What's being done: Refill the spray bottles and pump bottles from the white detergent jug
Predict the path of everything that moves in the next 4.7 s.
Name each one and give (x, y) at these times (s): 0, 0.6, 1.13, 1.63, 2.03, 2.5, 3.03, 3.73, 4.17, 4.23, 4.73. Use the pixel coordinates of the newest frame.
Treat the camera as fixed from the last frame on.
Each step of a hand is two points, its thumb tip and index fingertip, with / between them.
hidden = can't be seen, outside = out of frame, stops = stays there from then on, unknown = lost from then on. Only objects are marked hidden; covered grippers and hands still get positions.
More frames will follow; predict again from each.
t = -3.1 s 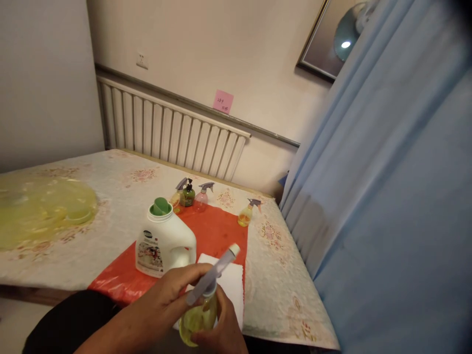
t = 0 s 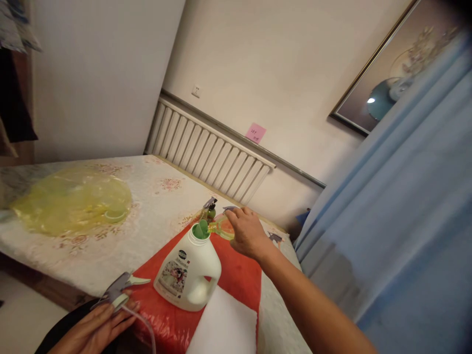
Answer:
smooth yellow-green spray bottle body: (224, 227) (225, 226) (224, 224) (219, 222) (215, 220) (216, 223) (234, 278) (242, 326) (236, 327) (235, 326) (234, 338)
gray spray head with pale green trigger: (120, 289) (120, 289) (120, 289) (120, 288) (119, 288) (118, 292) (150, 267) (198, 261) (225, 288) (228, 288) (230, 297)
left hand: (116, 300)/(121, 293) (116, 306)/(120, 295) (116, 307)/(121, 294) (116, 306)/(120, 293) (118, 307)/(123, 294) (117, 311)/(119, 302) (154, 289)/(159, 275) (210, 282)/(205, 258) (240, 312)/(233, 289) (241, 313)/(236, 292) (237, 320)/(238, 299)
right hand: (236, 236)/(225, 215) (238, 232)/(226, 213) (237, 229)/(225, 213) (231, 225)/(219, 211) (227, 223)/(215, 211) (228, 228)/(216, 212) (228, 296)/(236, 260) (236, 353)/(248, 299) outside/(243, 299) outside/(242, 299) outside/(235, 307)

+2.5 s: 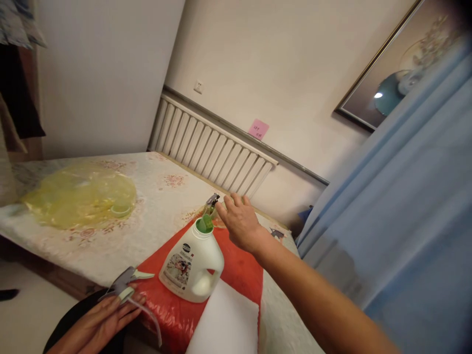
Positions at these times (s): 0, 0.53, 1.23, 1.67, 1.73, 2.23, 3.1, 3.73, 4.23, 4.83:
smooth yellow-green spray bottle body: (219, 217) (236, 271) (244, 316) (239, 317) (237, 317) (236, 327) (239, 332) (241, 335) (235, 341) (234, 346)
gray spray head with pale green trigger: (125, 282) (156, 258) (202, 253) (229, 279) (231, 280) (233, 289) (242, 277) (240, 281) (240, 285) (245, 288)
left hand: (125, 300)/(127, 292) (160, 279)/(164, 266) (214, 273)/(208, 251) (243, 302)/(236, 281) (244, 304)/(238, 284) (240, 310)/(241, 291) (246, 301)/(246, 282) (243, 296)/(242, 283) (241, 301)/(243, 285) (248, 305)/(246, 289)
right hand: (231, 222)/(219, 207) (230, 288)/(239, 254) (238, 342)/(250, 291) (232, 347)/(246, 291) (229, 347)/(245, 291) (229, 347)/(238, 298) (231, 348)/(241, 299) (234, 345)/(241, 305) outside/(238, 305) outside/(237, 312)

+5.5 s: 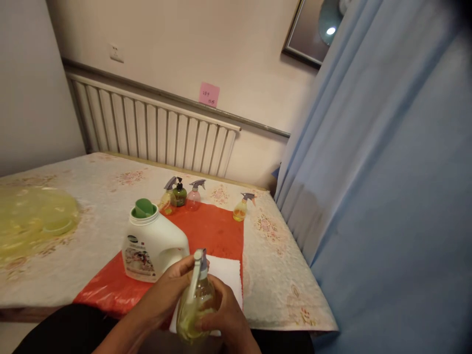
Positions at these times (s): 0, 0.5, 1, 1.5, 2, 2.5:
gray spray head with pale green trigger: (200, 265) (200, 256) (202, 252) (203, 254) (205, 254) (201, 253)

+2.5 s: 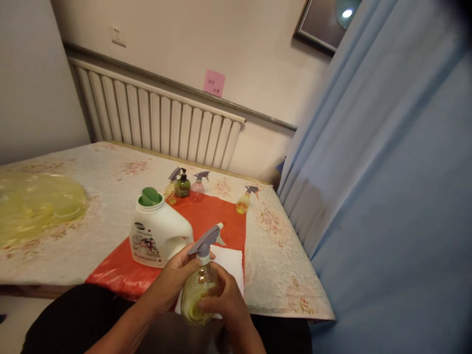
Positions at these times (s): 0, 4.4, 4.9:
smooth yellow-green spray bottle body: (200, 294) (183, 202) (183, 202)
gray spray head with pale green trigger: (206, 242) (184, 187) (184, 187)
textured yellow spray bottle body: (243, 204) (253, 200) (253, 212)
gray spray head with pink trigger: (252, 190) (261, 189) (266, 193)
right hand: (195, 311)/(199, 270) (252, 198)/(256, 197) (250, 214)/(259, 207)

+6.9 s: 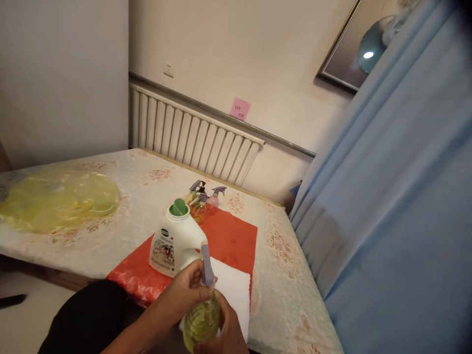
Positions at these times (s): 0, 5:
textured yellow spray bottle body: (202, 323) (200, 203)
right hand: (193, 349)/(201, 295) (218, 206)/(202, 188)

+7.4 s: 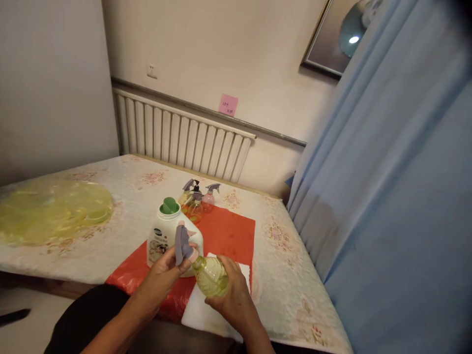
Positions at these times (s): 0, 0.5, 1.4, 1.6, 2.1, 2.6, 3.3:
textured yellow spray bottle body: (211, 276) (208, 282) (200, 309) (201, 308) (202, 308) (199, 318) (202, 316)
gray spray head with pink trigger: (184, 246) (191, 247) (197, 251) (201, 249) (204, 248) (206, 251) (209, 253)
left hand: (194, 253)/(195, 245) (199, 258)/(204, 247) (201, 263)/(210, 257) (202, 263)/(212, 261) (204, 262)/(211, 257) (205, 264)/(211, 257) (210, 262)/(216, 249)
right hand: (212, 302)/(218, 257) (206, 309)/(214, 262) (196, 339)/(195, 284) (196, 339)/(197, 285) (196, 337)/(199, 285) (202, 334)/(197, 293) (207, 331)/(203, 291)

